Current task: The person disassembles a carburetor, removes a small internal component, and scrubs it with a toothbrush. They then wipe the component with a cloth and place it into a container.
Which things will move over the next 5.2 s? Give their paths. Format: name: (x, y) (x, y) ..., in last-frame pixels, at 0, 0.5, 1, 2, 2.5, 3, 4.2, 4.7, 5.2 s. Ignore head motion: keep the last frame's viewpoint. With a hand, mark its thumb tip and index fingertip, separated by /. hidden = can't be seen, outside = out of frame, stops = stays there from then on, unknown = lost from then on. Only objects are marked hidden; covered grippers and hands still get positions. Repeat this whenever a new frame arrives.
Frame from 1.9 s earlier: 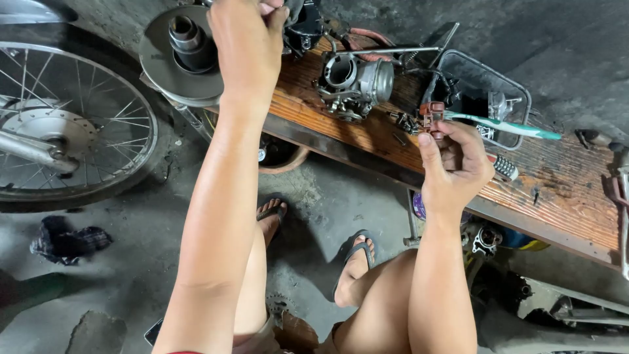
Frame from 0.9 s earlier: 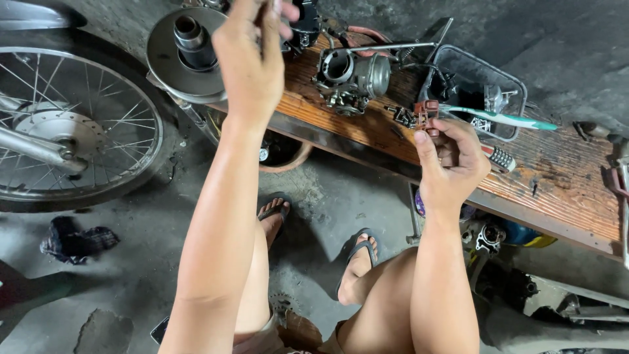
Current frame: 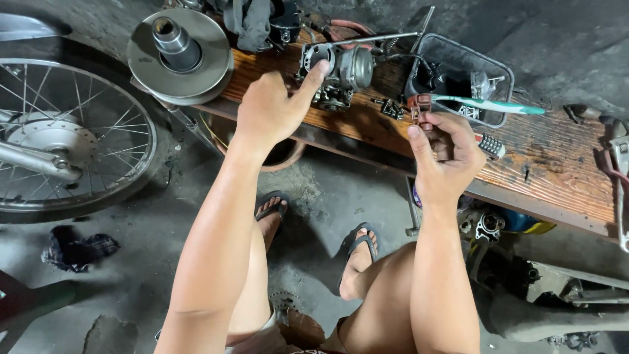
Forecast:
metal carburetor body: (337, 75) (344, 74) (362, 75) (366, 81) (370, 81) (369, 86) (377, 81) stops
reddish-brown carburetor float: (419, 108) (417, 108) (419, 106) (423, 105) (422, 105) (419, 92) (414, 91) (437, 109) (465, 130)
left hand: (324, 71)/(291, 113) (341, 75)/(323, 104) (359, 68)/(331, 92) (361, 71)/(364, 54) (360, 102)/(363, 67) (349, 111)/(367, 79) (316, 79)/(331, 61) (402, 112)/(406, 113) (450, 140)/(444, 114)
right hand: (412, 128)/(427, 119) (410, 129)/(425, 119) (411, 127)/(427, 117) (415, 127)/(431, 117) (417, 126)/(433, 113) (420, 117)/(441, 95) (421, 112)/(438, 93) (441, 129)/(457, 113) (462, 153)/(481, 135)

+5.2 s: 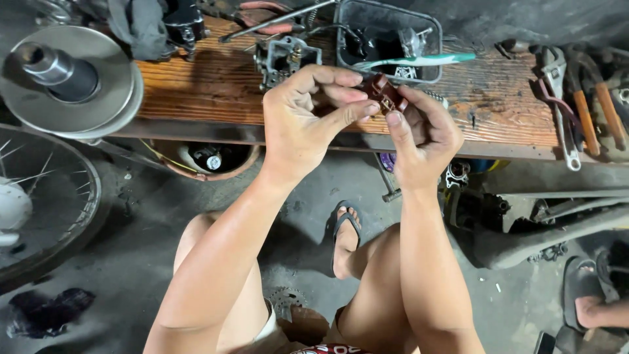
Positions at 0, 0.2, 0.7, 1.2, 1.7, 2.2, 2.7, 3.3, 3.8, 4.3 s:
metal carburetor body: (287, 61) (287, 61) (287, 61) (287, 61) (287, 61) (287, 61) (290, 74) stops
reddish-brown carburetor float: (385, 94) (394, 100) (400, 104) (399, 106) (399, 105) (367, 92) (329, 46) (286, 51) (284, 57) (281, 56)
left hand: (368, 110)/(355, 83) (376, 101)/(364, 84) (384, 110)/(368, 97) (383, 109)/(359, 102) (385, 106)/(365, 100) (327, 80)/(319, 76) (269, 88)/(263, 46) (282, 97)/(252, 41) (281, 94)/(259, 60) (280, 94)/(266, 71)
right hand: (392, 116)/(406, 94) (398, 122)/(413, 100) (402, 125)/(418, 101) (402, 127)/(414, 101) (397, 123)/(412, 96) (375, 113)/(388, 88) (341, 69)/(354, 41) (300, 70)/(304, 39) (297, 74)/(300, 44) (297, 74)/(298, 45)

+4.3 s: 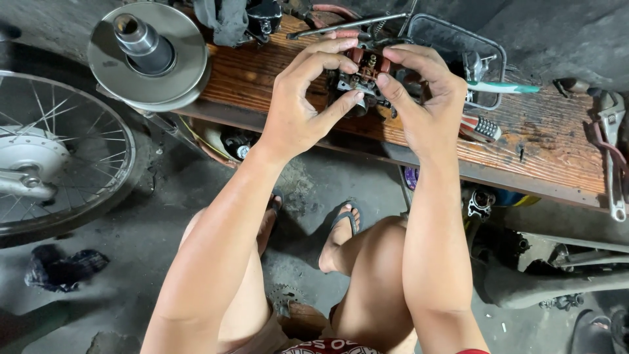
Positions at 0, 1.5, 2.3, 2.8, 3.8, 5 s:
reddish-brown carburetor float: (369, 64) (369, 72) (369, 74) (369, 76) hidden (378, 73)
left hand: (359, 99)/(353, 76) (363, 101)/(353, 77) (362, 101)/(353, 82) (357, 101)/(366, 80) (358, 102)/(362, 87) (371, 101)/(371, 85)
right hand: (378, 82)/(386, 55) (382, 85)/(387, 62) (376, 86)/(387, 63) (380, 89)/(380, 68) (388, 94)/(394, 81) (469, 145)/(487, 122)

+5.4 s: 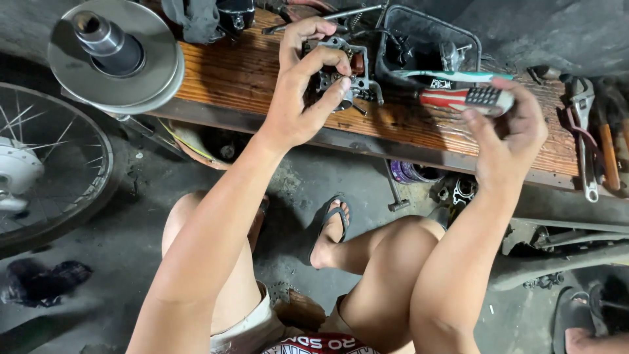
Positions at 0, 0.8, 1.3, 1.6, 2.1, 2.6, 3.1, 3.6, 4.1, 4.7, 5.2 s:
metal carburetor body: (340, 71) (329, 72) (332, 76) (337, 80) (372, 85) (362, 74) (363, 78) (364, 77) (363, 74) stops
screwdriver with American flag handle: (452, 98) (462, 17) (446, 17) (453, 21) (502, 64) (479, 97) (476, 111) (473, 103) (480, 109) stops
left hand: (349, 87)/(346, 78) (349, 88)/(344, 78) (351, 89)/(346, 77) (358, 93)/(353, 75) (386, 111)/(388, 89) (380, 108)/(381, 91) (373, 104)/(380, 91) stops
right hand: (466, 115)/(495, 81) (533, 24)/outside (505, 24)/outside (505, 28)/outside (552, 46)/(622, 16) (508, 103)/(527, 80) (518, 123)/(529, 88) (524, 112)/(513, 83) (518, 115)/(515, 100) (532, 114)/(523, 90) (523, 126)/(548, 85)

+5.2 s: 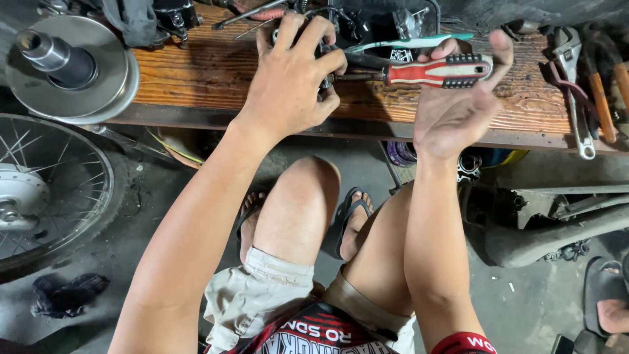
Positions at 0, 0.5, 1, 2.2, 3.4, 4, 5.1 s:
metal carburetor body: (310, 57) (311, 56) (313, 56) (313, 57) (314, 57) (314, 58) (271, 51)
screwdriver with American flag handle: (424, 73) (421, 75) (423, 72) (422, 75) (423, 69) (425, 66) (460, 81)
left hand: (329, 87)/(330, 74) (326, 87)/(330, 74) (328, 86)/(330, 74) (329, 87)/(331, 73) (329, 86)/(331, 74) (331, 88)/(331, 74) (284, 70)/(259, 33)
right hand: (479, 85)/(497, 37) (486, 72)/(458, 59) (492, 56)/(472, 54) (488, 78)/(492, 66) (473, 80)/(499, 60) (462, 80)/(500, 59) (498, 76)/(528, 64)

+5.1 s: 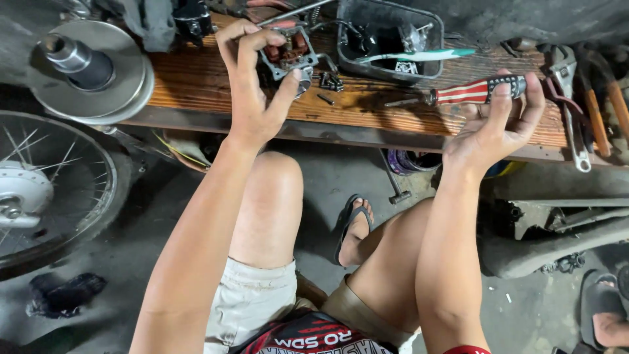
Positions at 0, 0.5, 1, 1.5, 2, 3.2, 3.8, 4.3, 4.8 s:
metal carburetor body: (289, 57) (283, 64) (277, 67) (275, 58) (280, 62) (283, 64) (273, 66) stops
reddish-brown carburetor float: (287, 47) (287, 51) (280, 57) (276, 47) (283, 49) (285, 51) (275, 52) stops
screwdriver with American flag handle: (468, 93) (435, 89) (444, 86) (440, 84) (438, 89) (430, 90) (413, 96) (405, 99) (407, 96)
gray cloth: (150, 22) (150, 22) (150, 22) (150, 22) (150, 22) (150, 22) (150, 22) (141, 27) (124, 36)
left hand: (300, 75)/(279, 40) (292, 82)/(286, 60) (287, 86)/(276, 58) (294, 88)/(258, 35) (292, 93)/(244, 28) (304, 100)/(258, 35) (229, 57)/(203, 26) unknown
right hand: (506, 89)/(534, 79) (472, 80)/(500, 68) (482, 76)/(508, 67) (479, 79)/(503, 67) (477, 84)/(501, 69) (466, 85)/(483, 81) (442, 99)/(459, 80) (425, 106)/(439, 89) (464, 91)/(472, 79)

